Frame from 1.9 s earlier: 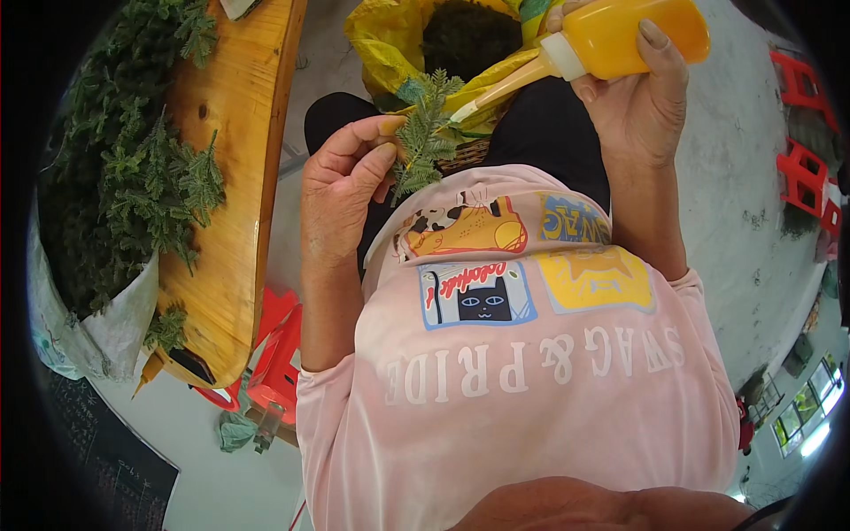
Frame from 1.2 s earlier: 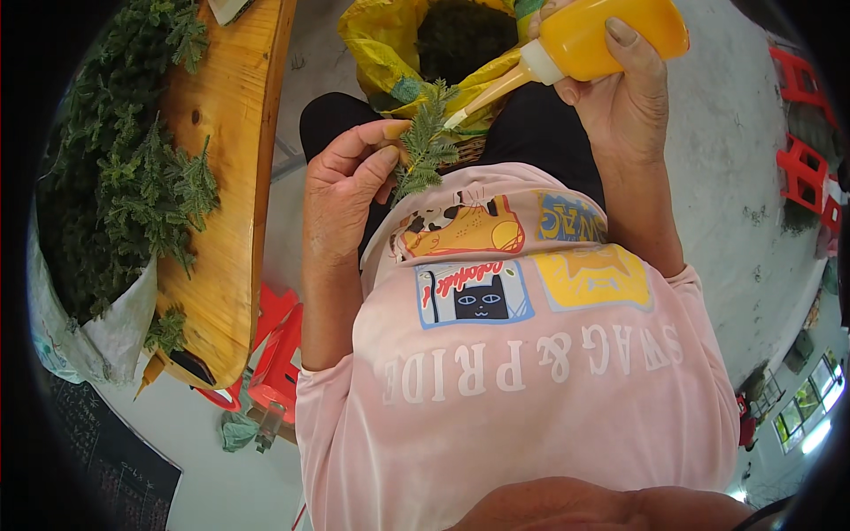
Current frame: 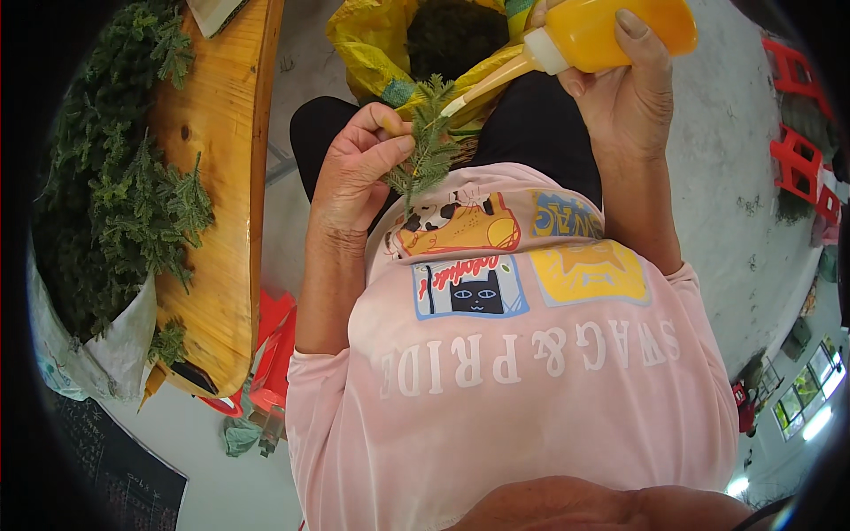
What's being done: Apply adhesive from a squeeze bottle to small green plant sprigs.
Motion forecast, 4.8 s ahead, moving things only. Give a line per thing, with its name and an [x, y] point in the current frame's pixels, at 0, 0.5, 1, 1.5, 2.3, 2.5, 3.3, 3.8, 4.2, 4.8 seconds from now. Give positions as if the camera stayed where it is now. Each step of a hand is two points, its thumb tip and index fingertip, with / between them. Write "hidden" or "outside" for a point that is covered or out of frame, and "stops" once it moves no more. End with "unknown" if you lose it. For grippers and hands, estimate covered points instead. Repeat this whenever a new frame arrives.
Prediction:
yellow squeeze bottle of adhesive: [608, 32] [604, 31] [598, 31] [591, 31] [588, 26] [587, 26] [586, 20] [633, 21] [671, 62] [650, 67]
green plant sprig: [425, 141] [413, 142] [414, 148] [414, 153] [418, 153] [419, 153] [420, 153] [409, 101] [415, 76] [422, 78]
left hand: [405, 142]/[404, 127] [396, 136]/[406, 111] [398, 140]/[410, 116] [399, 151]/[412, 123] [405, 145]/[416, 123] [403, 148]/[417, 124] [406, 147]/[417, 124] [397, 116]/[397, 82] [413, 92]/[393, 55] [421, 90]/[395, 59]

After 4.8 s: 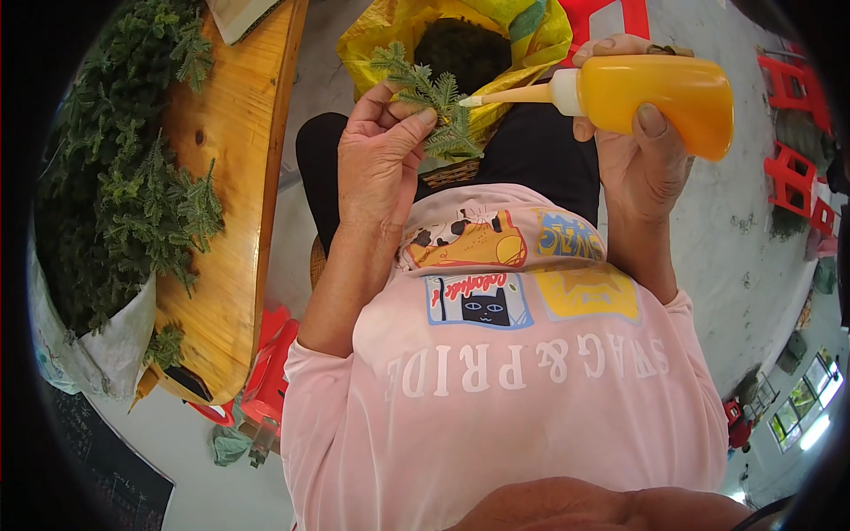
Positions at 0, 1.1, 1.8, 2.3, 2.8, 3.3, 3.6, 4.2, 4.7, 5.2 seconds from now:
yellow squeeze bottle of adhesive: [644, 97] [622, 86] [616, 91] [661, 91] [633, 87] [627, 87] [620, 85] [614, 98] [614, 96] [715, 97]
green plant sprig: [430, 101] [424, 91] [414, 88] [421, 96] [446, 98] [450, 98] [449, 98] [447, 97] [447, 96] [426, 113]
left hand: [429, 112]/[405, 81] [423, 102]/[392, 70] [413, 98]/[385, 69] [422, 109]/[403, 73] [442, 115]/[415, 75] [445, 115]/[417, 76] unknown
right hand: [647, 117]/[641, 46] [615, 101]/[615, 34] [607, 116]/[604, 43] [684, 106]/[645, 37] [630, 105]/[638, 40] [614, 108]/[636, 43] [602, 101]/[622, 38] [589, 117]/[609, 45] [585, 116]/[607, 42] [723, 109]/[715, 58]

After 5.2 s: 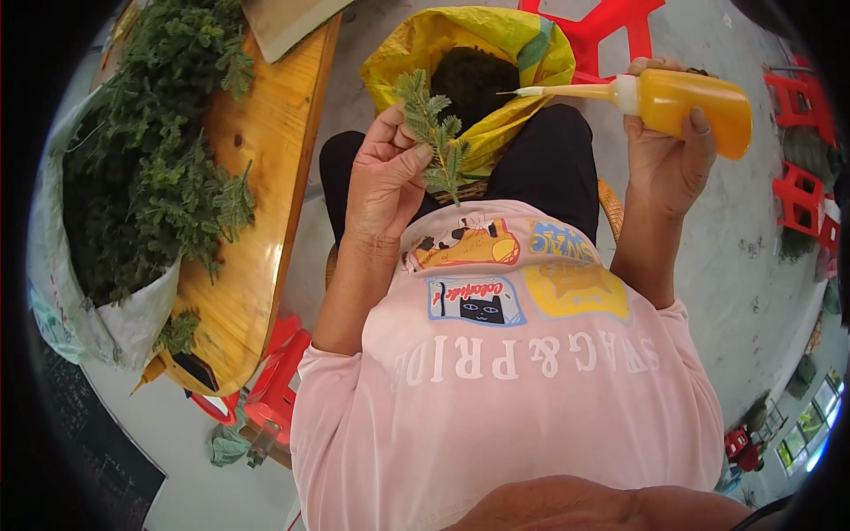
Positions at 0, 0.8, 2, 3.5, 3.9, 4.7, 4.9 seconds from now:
yellow squeeze bottle of adhesive: [685, 105] [672, 77] [692, 122] [703, 134] [669, 109] outside outside
green plant sprig: [433, 131] [197, 368] hidden hidden hidden hidden hidden
green plant sprig: [235, 70] [235, 70] [235, 70] [235, 70] [235, 70] [247, 49] [252, 78]
left hand: [431, 146]/[419, 100] [215, 378]/[183, 369] [228, 196]/[209, 196] [150, 361]/[140, 362] [216, 228]/[207, 216] [250, 57]/[236, 45] [242, 65]/[242, 64]
right hand: [692, 114]/[685, 68] [679, 77]/[669, 50] [679, 115]/[698, 102] [709, 129]/[703, 115] [678, 105]/[671, 89] outside outside

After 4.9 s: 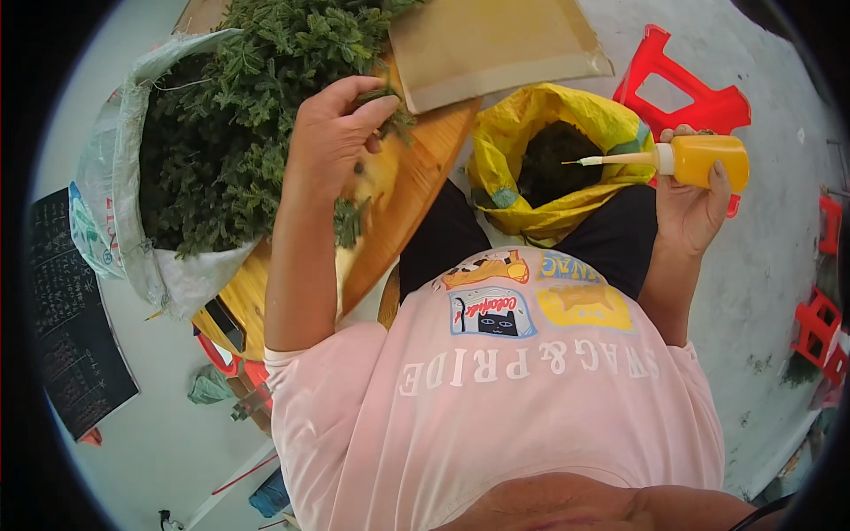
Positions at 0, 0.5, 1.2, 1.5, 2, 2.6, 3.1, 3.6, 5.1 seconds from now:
yellow squeeze bottle of adhesive: [703, 161] [682, 165] [662, 153] [670, 161] [670, 176] [679, 188] [701, 204] [668, 201] [696, 216]
green plant sprig: [392, 115] [358, 143] [370, 164] [386, 165] [399, 157] [390, 159] [463, 222] [493, 234] [502, 221]
left hand: [390, 104]/[387, 98] [352, 162]/[338, 146] [378, 163]/[355, 153] [382, 159]/[376, 154] [414, 155]/[376, 161] [380, 161]/[364, 131] [446, 222]/[445, 205] [486, 235]/[482, 214] [494, 222]/[488, 207]
right hand: [720, 167]/[709, 134] [701, 169]/[688, 137] [681, 152]/[664, 124] [687, 159]/[671, 131] [683, 178]/[670, 148] [696, 190]/[682, 162] [737, 230]/[710, 167] [693, 208]/[654, 157] [709, 229]/[700, 185]

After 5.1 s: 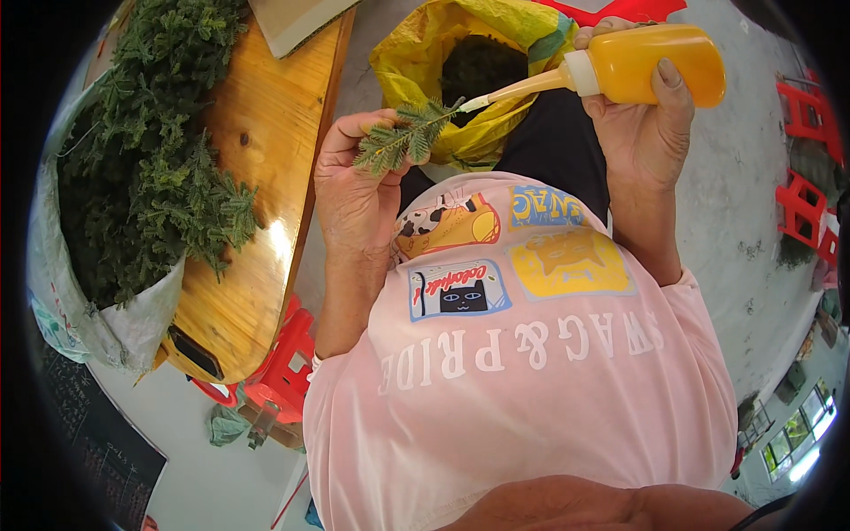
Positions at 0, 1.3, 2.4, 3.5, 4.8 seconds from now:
yellow squeeze bottle of adhesive: [647, 65] [653, 55] [619, 46] [608, 36] [602, 45]
green plant sprig: hidden hidden [277, 196] [251, 189] [402, 137]
left hand: [394, 138]/[382, 125] [248, 207]/[235, 193] [272, 213]/[253, 203] [253, 208]/[240, 195] [401, 153]/[396, 136]
right hand: [668, 75]/[639, 31] [666, 55]/[651, 24] [630, 43]/[611, 14] [628, 32]/outside [642, 36]/outside

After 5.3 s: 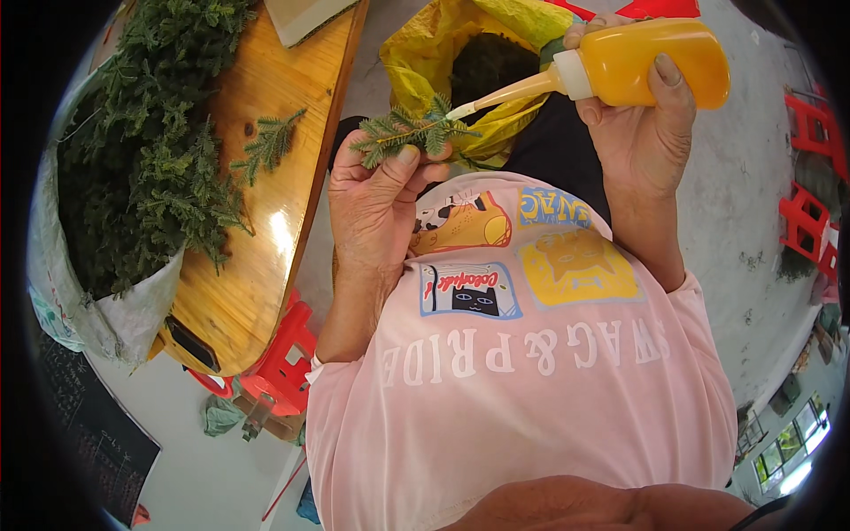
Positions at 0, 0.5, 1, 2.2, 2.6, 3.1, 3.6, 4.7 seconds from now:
yellow squeeze bottle of adhesive: [644, 64] [660, 76] [671, 89] [677, 83] [660, 79] [655, 69] [716, 115] [695, 102]
green plant sprig: [268, 143] [268, 143] [268, 143] [267, 134] [276, 129] [285, 121] [284, 111] [315, 99]
left hand: [409, 150]/[400, 127] [415, 150]/[405, 130] [421, 150]/[409, 127] [261, 161]/[249, 140] [277, 150]/[274, 146] [270, 112]/[260, 111] [267, 99]/[253, 120] [298, 110]/[280, 80]
right hand: [675, 60]/[622, 13] [679, 82]/[643, 34] [690, 96]/[665, 49] [688, 79]/[670, 47] [676, 76]/[657, 42] [652, 65]/[640, 37] [709, 112]/[718, 90] [695, 102]/[694, 73]

